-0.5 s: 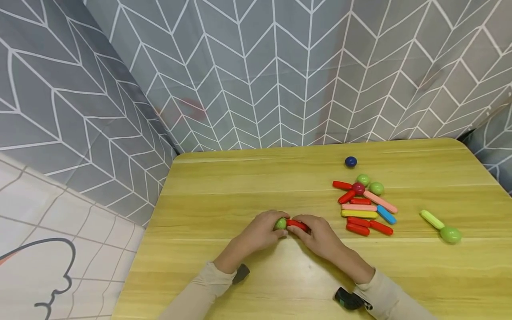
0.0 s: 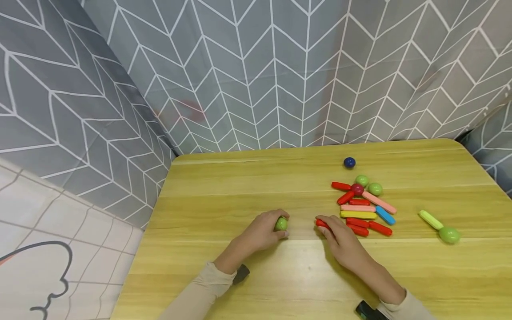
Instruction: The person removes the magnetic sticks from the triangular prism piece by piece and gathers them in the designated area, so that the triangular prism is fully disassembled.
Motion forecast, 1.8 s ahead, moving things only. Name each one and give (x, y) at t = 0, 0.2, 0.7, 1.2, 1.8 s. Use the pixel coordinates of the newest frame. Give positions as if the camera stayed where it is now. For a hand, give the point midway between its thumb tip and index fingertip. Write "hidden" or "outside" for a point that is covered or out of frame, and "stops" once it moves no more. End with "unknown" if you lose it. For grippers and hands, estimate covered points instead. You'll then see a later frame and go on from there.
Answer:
green magnetic ball: (281, 223) (285, 223) (297, 219) (317, 212) (332, 204)
short red magnetic stick: (324, 225) (341, 231) (356, 235) stops
left hand: (287, 227) (291, 228) (304, 224) (323, 217) (336, 206)
right hand: (316, 225) (332, 230) (348, 237) stops

